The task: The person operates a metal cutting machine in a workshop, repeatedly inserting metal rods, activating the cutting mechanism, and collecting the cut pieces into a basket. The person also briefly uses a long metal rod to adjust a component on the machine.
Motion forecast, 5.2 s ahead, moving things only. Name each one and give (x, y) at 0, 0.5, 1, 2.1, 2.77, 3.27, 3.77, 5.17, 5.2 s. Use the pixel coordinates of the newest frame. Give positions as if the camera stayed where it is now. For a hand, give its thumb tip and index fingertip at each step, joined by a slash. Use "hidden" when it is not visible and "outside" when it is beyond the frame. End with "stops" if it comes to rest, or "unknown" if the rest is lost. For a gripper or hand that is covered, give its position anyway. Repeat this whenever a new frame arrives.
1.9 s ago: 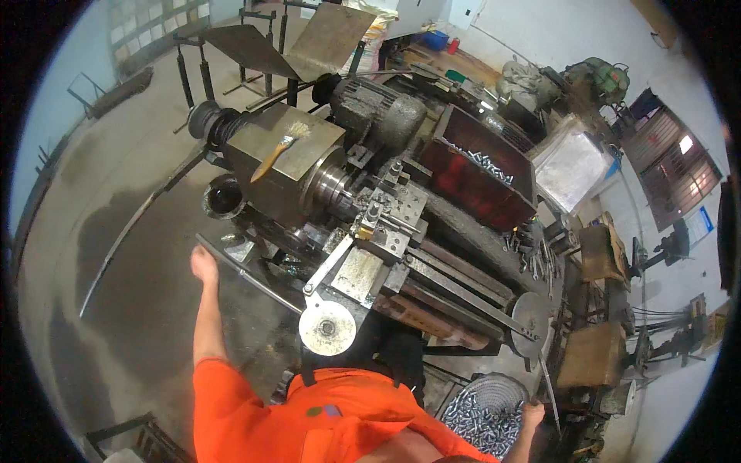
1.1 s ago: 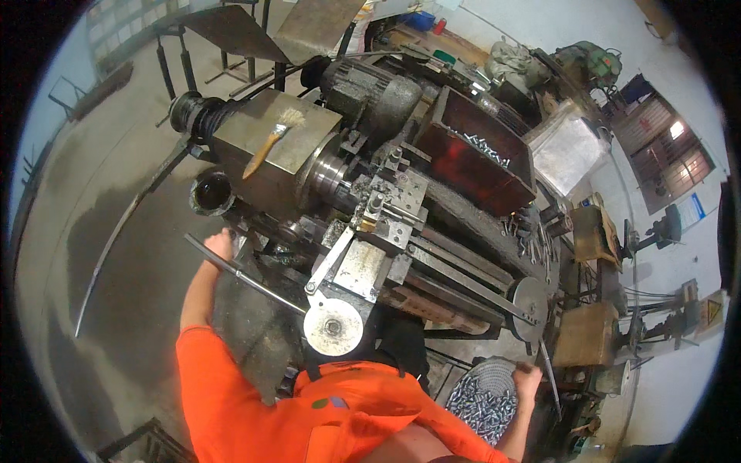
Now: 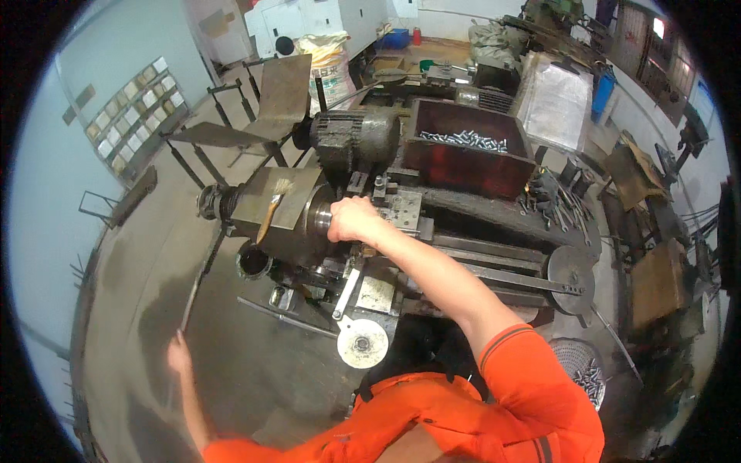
wooden-handled paintbrush: (274, 205) (274, 205) (268, 212) (342, 227) hidden hidden hidden (283, 200) (283, 200)
long steel chuck lever: (189, 307) (212, 320) (197, 337) (197, 337) (197, 337) (197, 337) (197, 337) (197, 337) (204, 304)
small shiny metal workpiece: hidden hidden hidden hidden hidden (547, 390) (556, 354) (356, 223) (354, 220)
left hand: (178, 331)/(178, 341) (213, 352)/(210, 365) (272, 229)/(257, 217) (323, 234)/(329, 231) (247, 228)/(240, 213) (274, 264)/(270, 246) (318, 272)/(316, 257) (244, 299)/(243, 288) (223, 302)/(222, 291)
right hand: (340, 236)/(341, 224) (381, 208)/(390, 199) (476, 284)/(467, 265) (518, 326)/(512, 310) (580, 360)/(584, 351) (551, 388)/(556, 385) (557, 363)/(556, 355) (374, 246)/(373, 237) (372, 237)/(372, 227)

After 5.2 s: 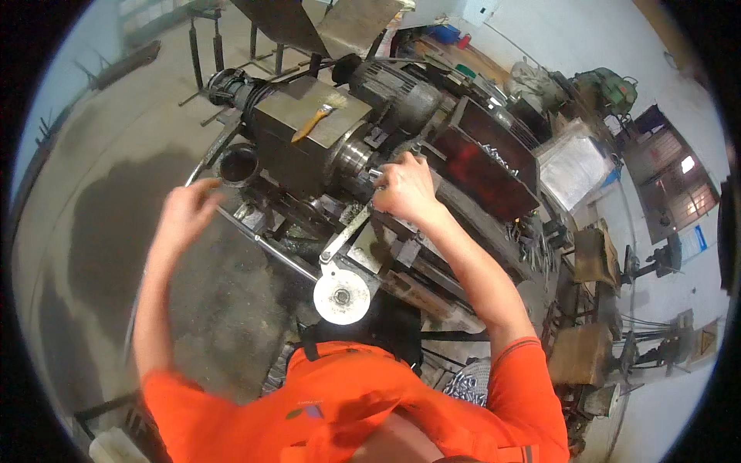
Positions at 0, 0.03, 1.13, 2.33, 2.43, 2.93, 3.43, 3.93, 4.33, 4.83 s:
long steel chuck lever: (192, 178) (182, 195) (142, 190) (150, 189) stops
steel feed lever with large grey disc: (546, 374) (546, 374) (546, 374) (546, 374) (546, 374) (542, 379) (530, 378) (511, 395) stops
steel lathe tool carriage: (403, 193) (403, 193) (403, 193) (403, 193) (403, 193) (393, 194) (391, 190) (384, 187) stops
left hand: (224, 206)/(226, 193) (195, 202)/(197, 189) (114, 221)/(115, 210) (235, 227)/(229, 220) (237, 223)/(234, 218) (213, 241)/(209, 240) (220, 200)/(219, 206) stops
right hand: (385, 204)/(384, 194) (383, 194)/(385, 185) (373, 187)/(367, 175) (507, 303)/(509, 286) (514, 332)/(515, 319) (531, 369)/(540, 361) (528, 393)/(532, 395) (501, 428)/(503, 433) stops

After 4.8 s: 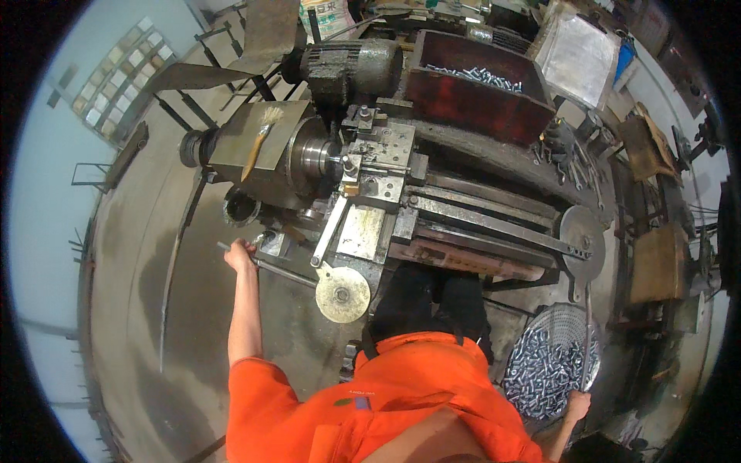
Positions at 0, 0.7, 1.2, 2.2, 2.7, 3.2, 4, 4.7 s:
steel feed lever with pale disc: (270, 267) (266, 266) (269, 333) (271, 341) (270, 322) (275, 267) (283, 266) (283, 266)
steel feed lever with large grey disc: (587, 347) (624, 313) (609, 315) (592, 333) (622, 285) (619, 310) (623, 319) (623, 319)
steel lathe tool carriage: (381, 162) (376, 161) (375, 183) (373, 185) (384, 178) (380, 159) (385, 167) (385, 167)
left hand: (241, 239)/(241, 241) (232, 236)/(220, 231) (232, 336)/(232, 349) (235, 352)/(238, 360) (230, 318)/(231, 322) (234, 235)/(236, 244) (282, 235)/(279, 237) (185, 257)/(183, 253)
right hand: (578, 393)/(581, 397) (614, 304)/(626, 300) (615, 331)/(619, 331) (590, 361)/(594, 369) (633, 290)/(637, 287) (618, 321)/(629, 316) (565, 324)/(570, 317) (371, 164)/(361, 144)

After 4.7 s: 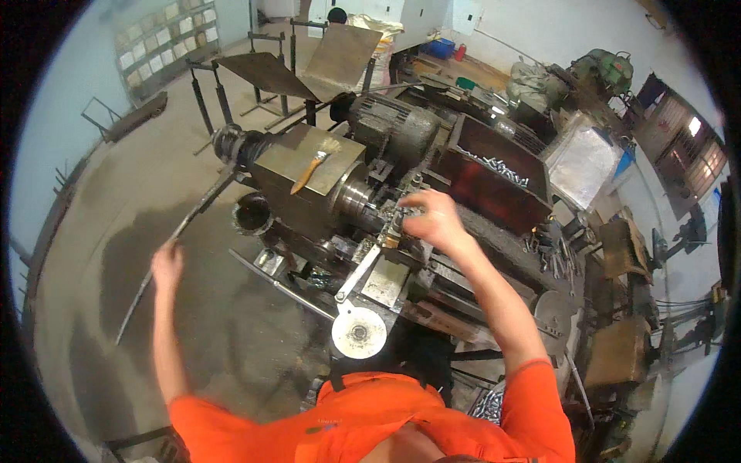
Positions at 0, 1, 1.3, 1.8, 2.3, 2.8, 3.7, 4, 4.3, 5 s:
long steel chuck lever: (173, 240) (207, 239) (209, 248) (209, 248) (209, 248) (209, 248) (187, 274) (169, 250) (161, 231) (160, 237)
small shiny metal workpiece: (375, 208) (506, 167) hidden hidden hidden hidden hidden hidden hidden hidden
small shiny metal workpiece: hidden hidden hidden hidden (495, 408) (507, 309) (363, 191) (373, 204) (369, 200) (375, 206)
left hand: (179, 248)/(177, 242) (202, 278)/(192, 285) (275, 268)/(268, 263) (303, 264)/(299, 266) (297, 263)/(294, 263) (282, 256)/(281, 250) (188, 300)/(177, 298) (153, 285)/(148, 277) (133, 256)/(131, 244) (249, 262)/(248, 256)
right hand: (410, 222)/(405, 201) (501, 181)/(506, 160) (545, 289)/(551, 273) (506, 412)/(507, 411) (503, 403)/(505, 407) (510, 329)/(505, 315) (362, 196)/(366, 199) (371, 196)/(382, 199) (369, 199)/(377, 198) (522, 302)/(521, 291)

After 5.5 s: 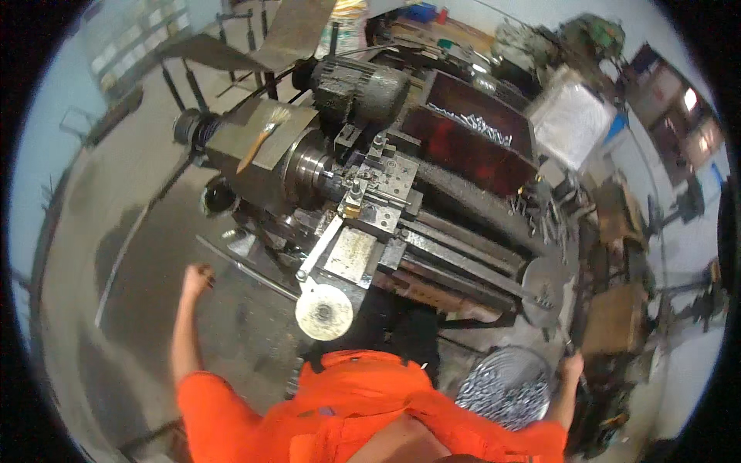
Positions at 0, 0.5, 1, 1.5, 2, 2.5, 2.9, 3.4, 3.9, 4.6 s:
steel feed lever with pale disc: (249, 271) (255, 267) (253, 273) (251, 274) (250, 270) (252, 268) (239, 335) (244, 348) (243, 347) (247, 285)
steel feed lever with large grey disc: (573, 359) (555, 372) (547, 378) (545, 377) (541, 373) (577, 349) (564, 353) (554, 369) (546, 377) (577, 338)
steel lathe tool carriage: (381, 192) (380, 189) (379, 191) (380, 193) (377, 189) (377, 186) (369, 209) (364, 212) (365, 211) (389, 192)
left hand: (211, 270)/(211, 269) (214, 228)/(217, 237) (216, 235)/(215, 236) (213, 233)/(212, 237) (213, 233)/(214, 237) (216, 232)/(206, 226) (196, 335)/(192, 343) (202, 356)/(200, 362) (201, 353)/(199, 364) (206, 257)/(202, 261)
right hand: (563, 359)/(578, 348) (549, 392)/(556, 392) (535, 411)/(539, 416) (534, 415)/(537, 418) (530, 413)/(534, 416) (571, 342)/(581, 340) (568, 370)/(573, 372) (554, 391)/(558, 398) (543, 401)/(546, 410) (585, 346)/(590, 345)

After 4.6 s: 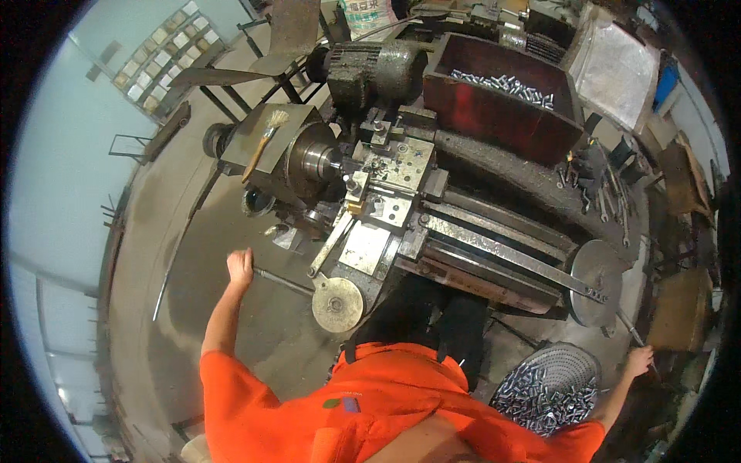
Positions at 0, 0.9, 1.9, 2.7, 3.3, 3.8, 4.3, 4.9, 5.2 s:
long steel chuck lever: (184, 235) (184, 235) (195, 243) (216, 258) (211, 249) stops
steel feed lever with large grey disc: (636, 338) (620, 375) stops
steel lathe tool carriage: (394, 179) (371, 185) stops
left hand: (249, 253)/(247, 257) (291, 230)/(287, 236) (192, 252)/(188, 262) (228, 282)/(210, 270) (219, 274)/(203, 260) stops
right hand: (644, 349)/(650, 347) (601, 366)/(608, 363) (346, 181)/(351, 168) (441, 329)/(412, 297) (406, 371)/(384, 348) stops

